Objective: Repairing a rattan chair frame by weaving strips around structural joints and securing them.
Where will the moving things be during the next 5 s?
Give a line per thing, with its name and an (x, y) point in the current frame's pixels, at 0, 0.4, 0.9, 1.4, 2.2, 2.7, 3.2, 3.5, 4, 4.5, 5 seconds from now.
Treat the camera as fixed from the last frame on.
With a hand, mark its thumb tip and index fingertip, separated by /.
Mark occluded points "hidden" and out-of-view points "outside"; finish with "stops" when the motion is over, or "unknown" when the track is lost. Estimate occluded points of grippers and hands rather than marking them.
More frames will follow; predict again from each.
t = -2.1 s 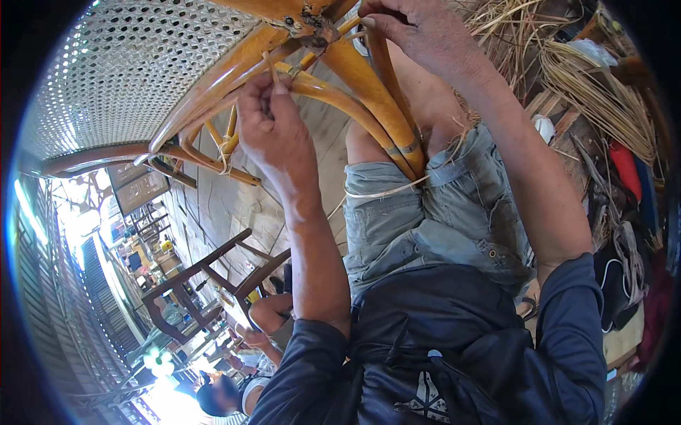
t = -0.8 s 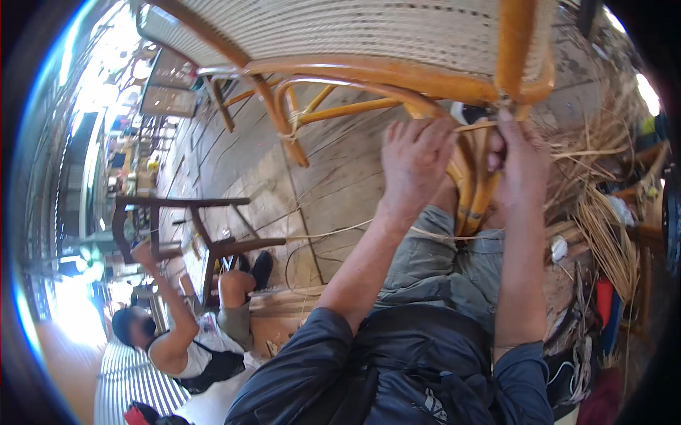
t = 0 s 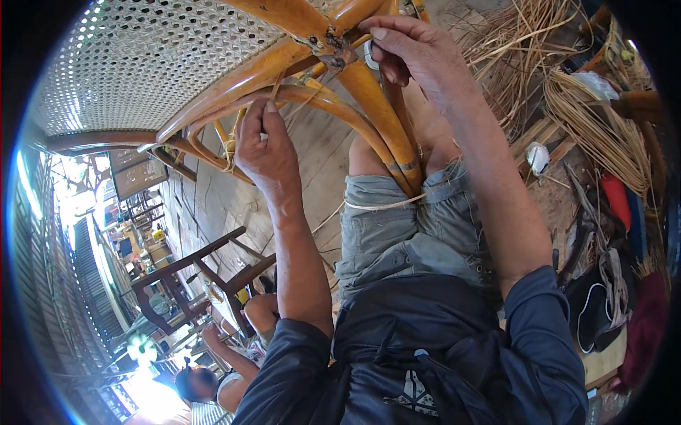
long thin rattan strip: (381, 207) (377, 207) (390, 205) (395, 202) (395, 199) (398, 202) (401, 194) (397, 214) (396, 213) (390, 215) (391, 216)
left hand: (264, 108)/(264, 101) (278, 90)/(280, 85) (284, 88)/(281, 76) (266, 90)/(263, 84) (280, 69)/(275, 65) (277, 68)/(273, 59) (261, 81)/(262, 78) (252, 88)/(255, 83) (270, 76)/(267, 65) (279, 72)/(279, 63) (285, 72)/(290, 65)
right hand: (379, 35)/(366, 30) (379, 23)/(365, 24) (368, 25)/(356, 16) (383, 23)/(371, 15) (384, 8)/(365, 2) (357, 22)/(344, 23) (423, 17)/(415, 15) (396, 16)/(386, 16) (359, 15)/(347, 12) (348, 16)/(339, 15) (362, 16)/(357, 13)

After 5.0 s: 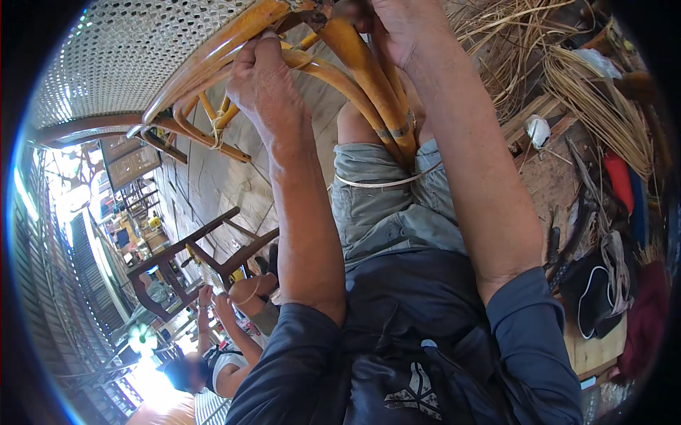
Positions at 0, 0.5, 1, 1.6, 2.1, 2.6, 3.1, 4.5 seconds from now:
long thin rattan strip: (383, 185) (392, 184) (391, 186) (384, 186) (386, 185) (383, 188) (397, 181) (251, 117)
left hand: (268, 38)/(274, 32) (268, 49)/(272, 35) (237, 44)/(232, 42) (237, 57)/(234, 54) (297, 42)/(290, 32) (314, 39)/(305, 32) (358, 28)/(308, 30) (299, 49)/(277, 31)
right hand: outside outside outside outside outside (374, 14)/outside (380, 32)/(379, 5) (239, 203)/(251, 188)

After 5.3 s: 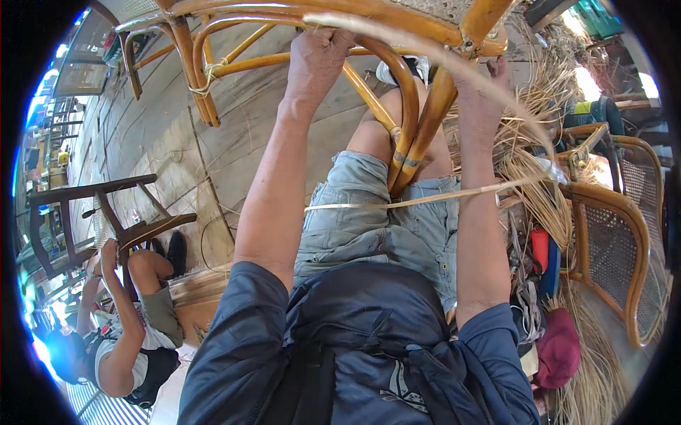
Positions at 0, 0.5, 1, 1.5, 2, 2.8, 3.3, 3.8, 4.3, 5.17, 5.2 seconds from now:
long thin rattan strip: (511, 104) (268, 256) (286, 166) (288, 202) (340, 188) (376, 130) (452, 120) (461, 106) (448, 137) (440, 86) (438, 90)
left hand: (355, 23)/(353, 31) (342, 31)/(357, 33) (349, 50)/(358, 47) (394, 12)/(404, 12) (407, 25)/(414, 26) (430, 34)/(432, 39) (437, 52)/(437, 54) (409, 76)/(412, 76) (388, 224)/(382, 184) (337, 156)/(352, 132) (379, 154)/(387, 140)
right hand: (450, 62)/(494, 52) (447, 55)/(493, 51) (454, 56)/(501, 55) (448, 66)/(501, 59) (450, 65)/(500, 58) (477, 74)/(478, 67) (479, 90)/(472, 84) (445, 74)/(438, 64) (436, 94)/(426, 79) (434, 109)/(432, 106) (438, 119)/(437, 115)

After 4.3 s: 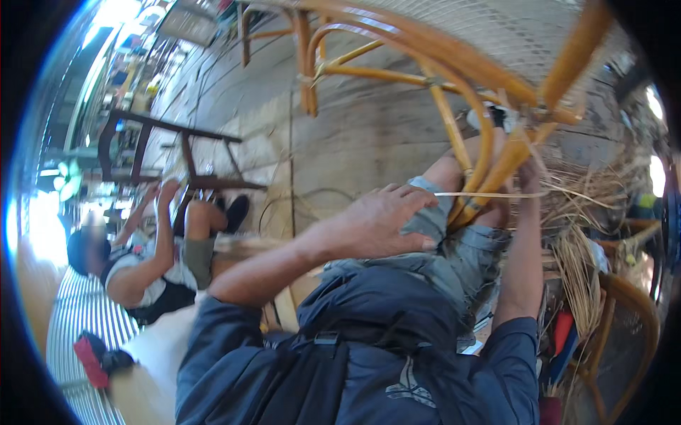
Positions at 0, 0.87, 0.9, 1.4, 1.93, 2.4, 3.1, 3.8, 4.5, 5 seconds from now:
long thin rattan strip: (511, 195) (518, 145) (516, 148) (501, 174) (482, 128) (504, 142) (543, 150) (544, 149) (546, 146) (463, 142)
left hand: (430, 252)/(437, 218) (405, 182)/(423, 166) (441, 191)/(451, 182) (447, 75)/(473, 87) (439, 74)/(475, 84) (452, 76)/(489, 90) (464, 82)/(509, 101) (522, 139)/(505, 124) (519, 131)/(517, 120) (514, 113)/(516, 90)
right hand: (510, 152)/(506, 135) (508, 165)/(507, 162) (509, 176)/(509, 172) (495, 205)/(495, 206) (542, 168)/(544, 154) (513, 156)/(509, 153) (551, 159)/(542, 155) (555, 160)/(551, 166) (558, 163)/(567, 188) (447, 193)/(456, 187)

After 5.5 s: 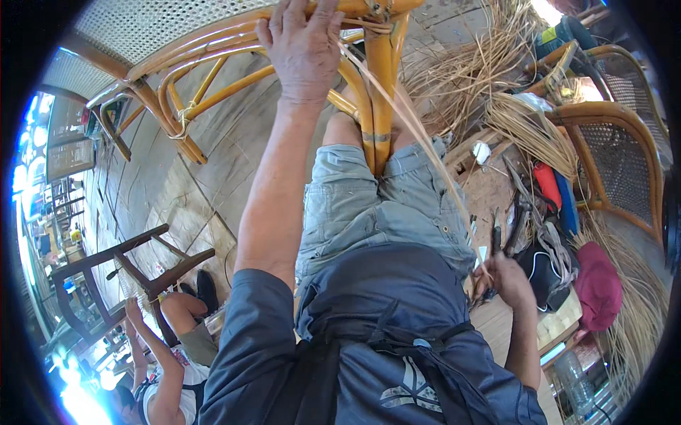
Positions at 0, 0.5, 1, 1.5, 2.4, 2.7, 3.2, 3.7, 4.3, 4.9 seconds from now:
long thin rattan strip: (415, 127) (377, 165) (488, 153) (462, 117) (320, 92) (312, 138) (335, 132) (307, 128) (316, 132) (385, 73)
left hand: (339, 17)/outside (332, 26)/(331, 7) (315, 24)/(312, 6) (319, 25)/(316, 6) (309, 30)/(301, 17) (254, 58)/(253, 58) (312, 75)/(310, 60) (308, 17)/(328, 3) (320, 15)/(337, 6) (339, 13)/(354, 5)
right hand: (480, 270)/(474, 283) (412, 92)/(432, 66) (613, 146)/(600, 133) unknown

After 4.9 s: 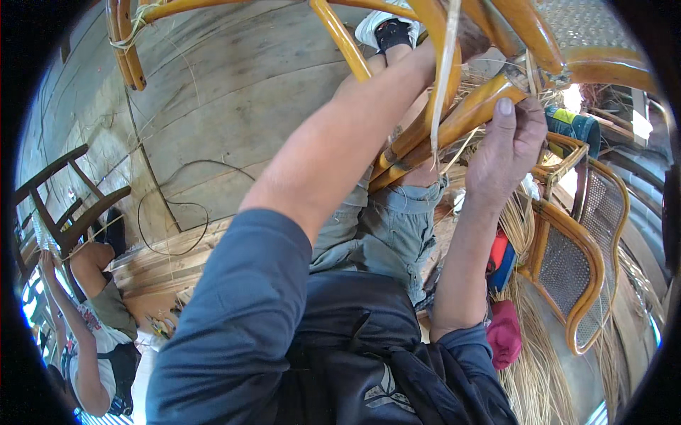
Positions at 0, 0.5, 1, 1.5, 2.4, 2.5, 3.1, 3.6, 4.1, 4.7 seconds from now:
long thin rattan strip: (441, 96) (337, 229) (245, 260) (300, 198) (241, 188) (249, 185) (240, 75) (239, 94) (332, 118) (360, 110)
left hand: outside (411, 1)/(432, 13) (434, 14)/(443, 28) (364, 47)/(367, 34) (154, 251)/(151, 251) (160, 229)/(151, 225) outside outside outside/(379, 9) outside
right hand: (507, 103)/(516, 93) (332, 321)/(326, 306) (494, 95)/(488, 79) (442, 56)/(418, 54) (448, 81)/(430, 73) (451, 88)/(438, 75) (479, 73)/(467, 70) (480, 57)/(473, 78) (468, 83)/(446, 82) (441, 93)/(422, 90)

